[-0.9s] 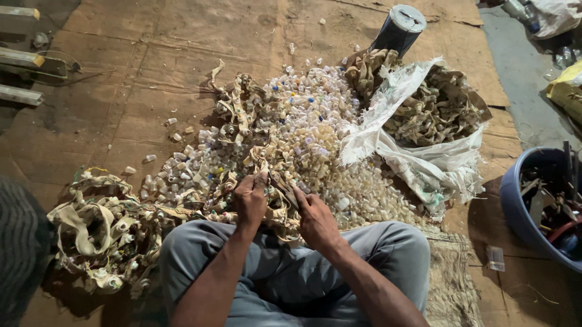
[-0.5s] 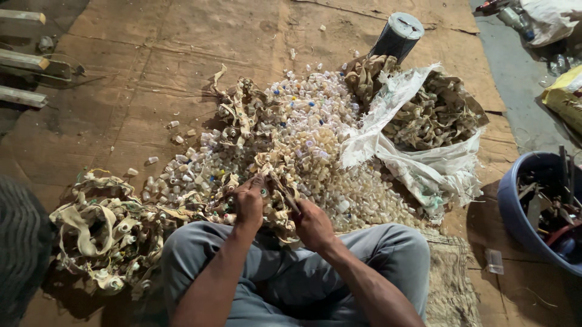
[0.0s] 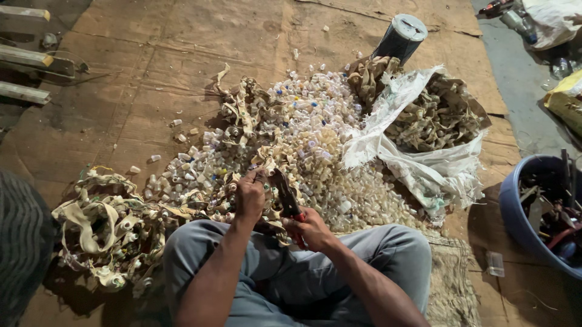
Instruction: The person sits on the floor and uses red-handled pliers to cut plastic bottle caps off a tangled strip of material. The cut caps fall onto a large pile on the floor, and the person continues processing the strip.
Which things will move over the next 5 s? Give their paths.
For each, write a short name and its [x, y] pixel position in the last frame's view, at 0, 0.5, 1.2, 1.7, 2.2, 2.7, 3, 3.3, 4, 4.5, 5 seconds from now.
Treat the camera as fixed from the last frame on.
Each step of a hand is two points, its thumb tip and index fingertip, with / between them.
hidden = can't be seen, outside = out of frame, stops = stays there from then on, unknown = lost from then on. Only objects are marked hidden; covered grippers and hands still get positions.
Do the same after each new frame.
red-handled pliers: [290, 205] [284, 203] [283, 205] [292, 201] [299, 184] [338, 176] [292, 199] [290, 201] [293, 202] [293, 205] [303, 191]
tangled beige strip with caps: [267, 182] [264, 181] [265, 179] [262, 178] [250, 176] [262, 179] [261, 176] [264, 178] [265, 177] [254, 172] [271, 183]
left hand: [263, 174]/[269, 170] [259, 171]/[266, 173] [264, 170]/[267, 172] [254, 168]/[260, 166] [240, 171]/[247, 168] [253, 170]/[259, 170] [253, 171]/[257, 169] [259, 171]/[261, 167] [261, 175]/[265, 171] [248, 166]/[256, 165] [266, 180]/[272, 177]
right hand: [284, 220]/[284, 220] [290, 223]/[290, 222] [291, 222]/[282, 216] [290, 217]/[291, 216] [285, 203]/[286, 206] [321, 205]/[323, 178] [305, 222]/[297, 212] [302, 221]/[295, 213] [299, 212]/[301, 209] [287, 217]/[288, 217] [295, 191]/[289, 189]

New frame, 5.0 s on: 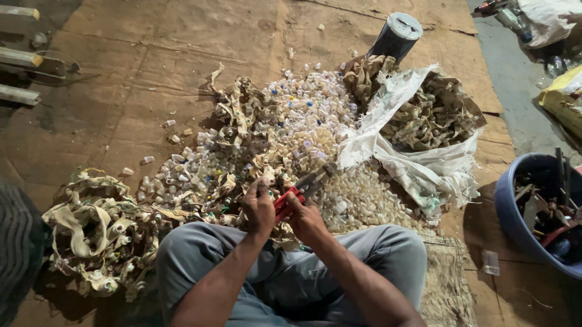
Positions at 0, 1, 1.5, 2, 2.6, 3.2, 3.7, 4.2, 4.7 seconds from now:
red-handled pliers: [300, 191] [299, 196] [295, 197] [287, 208] [287, 208] [282, 203] [286, 200] [274, 209] [292, 201]
tangled beige strip with caps: [267, 183] [267, 189] [270, 184] [268, 185] [272, 186] [266, 187] [265, 178] [256, 183] [254, 183]
left hand: [263, 181]/[268, 177] [254, 176]/[269, 181] [266, 178]/[260, 192] [262, 175]/[259, 193] [269, 178]/[263, 194] [258, 176]/[250, 184] [266, 176]/[261, 190] [253, 170]/[235, 171] [247, 166]/[243, 164]
right hand: [292, 191]/[286, 189] [298, 219]/[288, 200] [300, 225]/[288, 201] [297, 230]/[286, 200] [296, 227]/[286, 199] [278, 223]/[274, 215] [277, 219]/[277, 217] [282, 227]/[279, 211] [285, 210]/[286, 213]

